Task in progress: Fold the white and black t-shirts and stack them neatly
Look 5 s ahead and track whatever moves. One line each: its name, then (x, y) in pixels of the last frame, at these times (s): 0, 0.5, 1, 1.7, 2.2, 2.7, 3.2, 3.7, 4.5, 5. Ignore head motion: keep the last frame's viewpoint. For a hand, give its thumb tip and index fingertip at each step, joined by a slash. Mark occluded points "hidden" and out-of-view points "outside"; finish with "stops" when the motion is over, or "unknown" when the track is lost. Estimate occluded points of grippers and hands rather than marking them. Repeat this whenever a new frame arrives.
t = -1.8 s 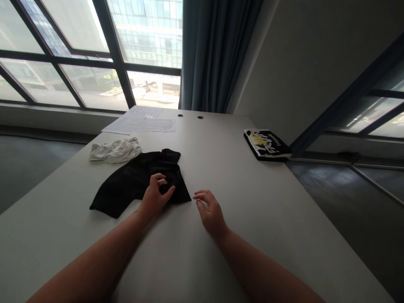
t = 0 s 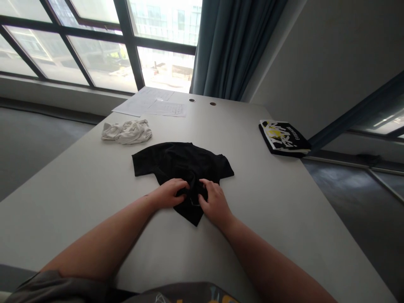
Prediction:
black Nike t-shirt: (184, 169) (188, 171) (191, 171) (197, 170) (200, 169) (208, 172) (211, 174) (205, 183) (202, 174) (215, 171)
left hand: (183, 195)/(189, 194) (178, 179)/(181, 175) (184, 190)/(187, 176) (189, 193)/(190, 187) (178, 183)/(184, 177) (187, 190)/(189, 190) (179, 183)/(187, 177) (167, 191)/(188, 185) (150, 158)/(156, 160) (174, 172)/(174, 158)
right hand: (201, 195)/(198, 181) (205, 191)/(204, 190) (235, 173)/(235, 173) (207, 193)/(201, 188) (214, 189)/(212, 185) (223, 177)/(224, 172) (235, 171)/(232, 164) (232, 170)/(227, 172) (230, 172)/(230, 165) (230, 171)/(228, 164)

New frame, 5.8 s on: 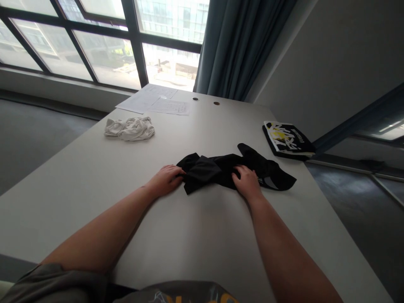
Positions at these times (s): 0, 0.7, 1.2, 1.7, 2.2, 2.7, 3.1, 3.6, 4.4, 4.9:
black Nike t-shirt: (225, 170) (223, 170) (223, 171) (218, 177) (211, 184) (218, 176) (217, 176) (196, 195) stops
left hand: (182, 178)/(184, 177) (184, 186)/(188, 165) (181, 175)/(184, 170) (184, 180)/(188, 173) (190, 194)/(186, 195) (190, 195)/(199, 187) (182, 188)/(191, 188) (159, 162)/(163, 158) (174, 172)/(177, 161) (175, 172)/(177, 161)
right hand: (234, 173)/(233, 168) (233, 173)/(233, 168) (235, 173)/(235, 168) (225, 186)/(232, 189) (214, 182)/(212, 174) (246, 171)/(249, 162) (237, 173)/(237, 166) (219, 187)/(216, 181) (238, 164)/(237, 163) (219, 172)/(217, 166)

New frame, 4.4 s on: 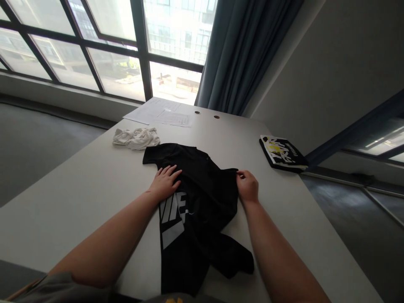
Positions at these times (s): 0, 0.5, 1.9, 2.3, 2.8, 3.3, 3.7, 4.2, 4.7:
black Nike t-shirt: (199, 205) (197, 203) (208, 210) (209, 211) (211, 206) (214, 200) (214, 201) (215, 199) (216, 207)
left hand: (179, 181)/(181, 170) (179, 181)/(181, 170) (163, 168)/(160, 170) (165, 165)/(164, 162) (176, 167)/(175, 158) (179, 173)/(181, 165) (174, 254)/(190, 234) (171, 213)/(177, 201) (173, 211)/(176, 204)
right hand: (239, 174)/(237, 173) (221, 182)/(219, 176) (247, 182)/(251, 176) (236, 185)/(236, 176) (242, 179)/(242, 171) (256, 180)/(251, 178) (251, 219)/(245, 206) (258, 211)/(252, 206) (260, 210)/(255, 207)

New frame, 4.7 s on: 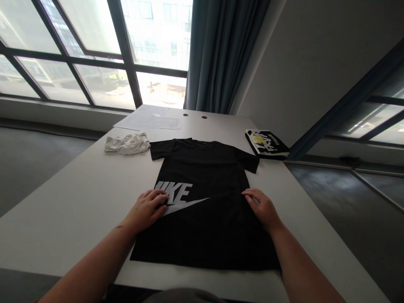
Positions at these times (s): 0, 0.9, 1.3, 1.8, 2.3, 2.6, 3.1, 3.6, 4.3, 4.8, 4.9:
black Nike t-shirt: (205, 197) (203, 203) (205, 204) (201, 204) (201, 205) (201, 206) (202, 205) stops
left hand: (164, 205)/(168, 199) (164, 195)/(165, 190) (175, 160)/(171, 154) (156, 156)/(151, 150) (158, 160)/(157, 156) (160, 159)/(157, 154) (157, 155)/(157, 151) (187, 161)/(188, 152) (183, 167)/(184, 158) unknown
right hand: (245, 195)/(241, 194) (239, 200)/(235, 192) (235, 174)/(238, 167) (251, 174)/(255, 170) (258, 171)/(263, 172) (257, 172)/(263, 172) (261, 169)/(265, 166) (258, 168)/(263, 162) (254, 169)/(255, 163) (227, 172)/(220, 164) (231, 171)/(229, 162)

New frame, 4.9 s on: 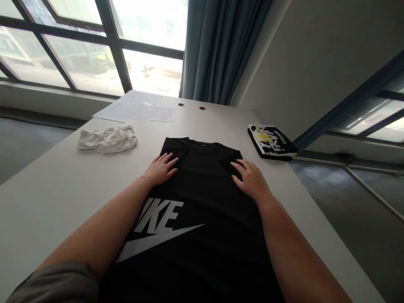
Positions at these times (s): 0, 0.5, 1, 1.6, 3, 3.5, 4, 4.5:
black Nike t-shirt: (199, 213) (200, 213) (199, 212) (199, 211) (196, 200) (195, 212) (189, 214) (180, 221)
left hand: (176, 169)/(178, 159) (176, 170)/(178, 159) (176, 169)/(178, 159) (178, 171)/(180, 160) (180, 163)/(182, 155) (137, 239)/(140, 217) (120, 248)/(123, 225) (110, 253)/(119, 230)
right hand: (233, 176)/(230, 165) (234, 175)/(234, 174) (233, 169)/(230, 167) (220, 179)/(218, 167) (214, 166)/(211, 157) (229, 242)/(227, 219) (227, 242)/(225, 220) (187, 213)/(184, 198)

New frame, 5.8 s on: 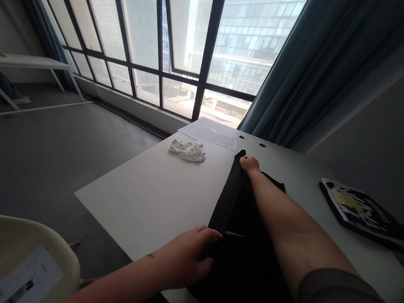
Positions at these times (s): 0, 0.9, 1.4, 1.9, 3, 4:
black Nike t-shirt: (243, 227) (248, 230) (253, 237) (251, 227) (236, 219) (246, 216)
left hand: (208, 264)/(222, 240) (228, 274)/(233, 254) (231, 275)/(244, 250) (259, 293)/(268, 277) outside/(235, 295) (235, 277)/(237, 277)
right hand: (242, 160)/(239, 163) (246, 171)/(245, 168) (266, 181)/(268, 177) (286, 195)/(283, 190) (261, 171)/(261, 166) (265, 264)/(253, 251)

